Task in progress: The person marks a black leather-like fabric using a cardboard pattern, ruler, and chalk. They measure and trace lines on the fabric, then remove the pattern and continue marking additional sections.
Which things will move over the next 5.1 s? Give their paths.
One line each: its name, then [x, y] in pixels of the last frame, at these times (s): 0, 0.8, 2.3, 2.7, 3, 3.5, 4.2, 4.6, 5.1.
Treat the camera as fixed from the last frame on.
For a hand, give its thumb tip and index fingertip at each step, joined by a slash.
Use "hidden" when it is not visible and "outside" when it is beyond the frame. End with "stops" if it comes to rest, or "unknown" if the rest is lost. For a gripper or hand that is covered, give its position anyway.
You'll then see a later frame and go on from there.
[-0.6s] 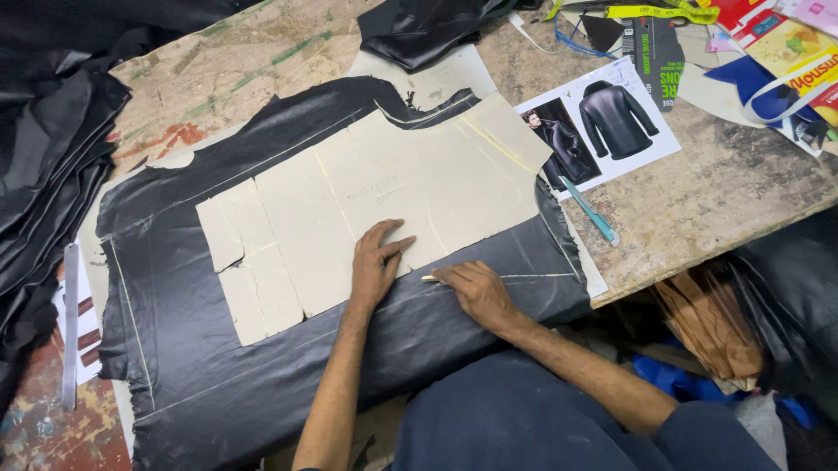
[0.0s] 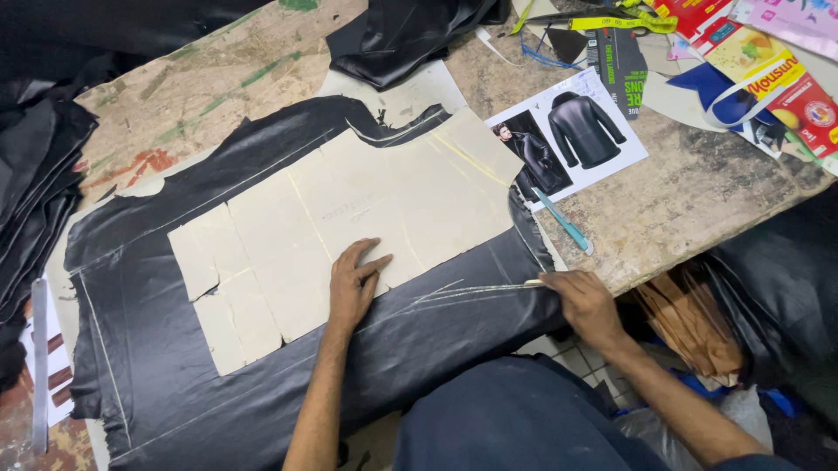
pale yellow tailor's chalk: [533, 283] [543, 266] [320, 347] [291, 363] [254, 385] [198, 415] [119, 452] outside [231, 433]
left hand: [377, 274]/[391, 258] [374, 288]/[381, 269] [250, 442]/[213, 448] [247, 444]/[211, 447] [242, 446]/[202, 452] [153, 466]/[113, 463] outside outside outside
right hand: [558, 285]/[543, 276] [554, 270]/[553, 257] [340, 345]/[324, 343] [310, 362]/[295, 360] [273, 381]/[256, 381] [217, 413]/[204, 410] [143, 450]/[126, 447] [107, 467]/[81, 470] [242, 434]/[225, 404]

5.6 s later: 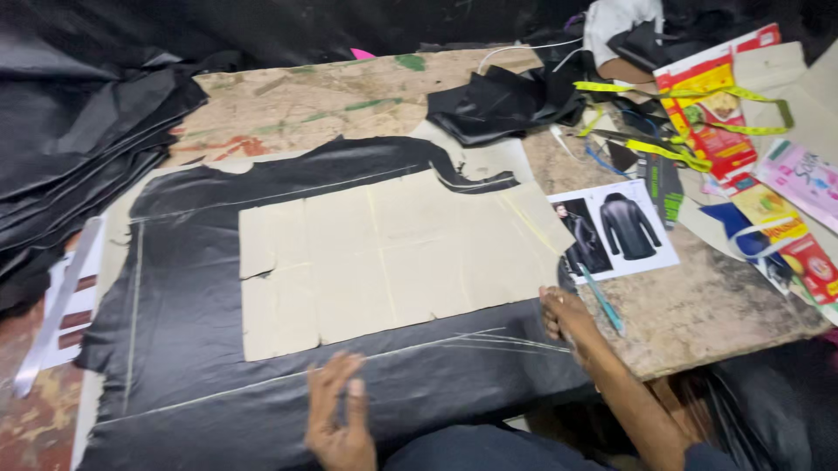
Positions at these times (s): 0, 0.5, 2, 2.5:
pale yellow tailor's chalk: [543, 292] [638, 191] hidden [456, 214]
yellow measuring tape: [661, 149] [661, 149] [667, 135] [506, 236]
left hand: [357, 383]/[359, 366] [581, 401]/[587, 398] [488, 340]/[493, 336] [401, 255]/[384, 237]
right hand: [542, 291]/[546, 306] [641, 189]/[638, 190] [593, 98]/[587, 94] [432, 236]/[430, 242]

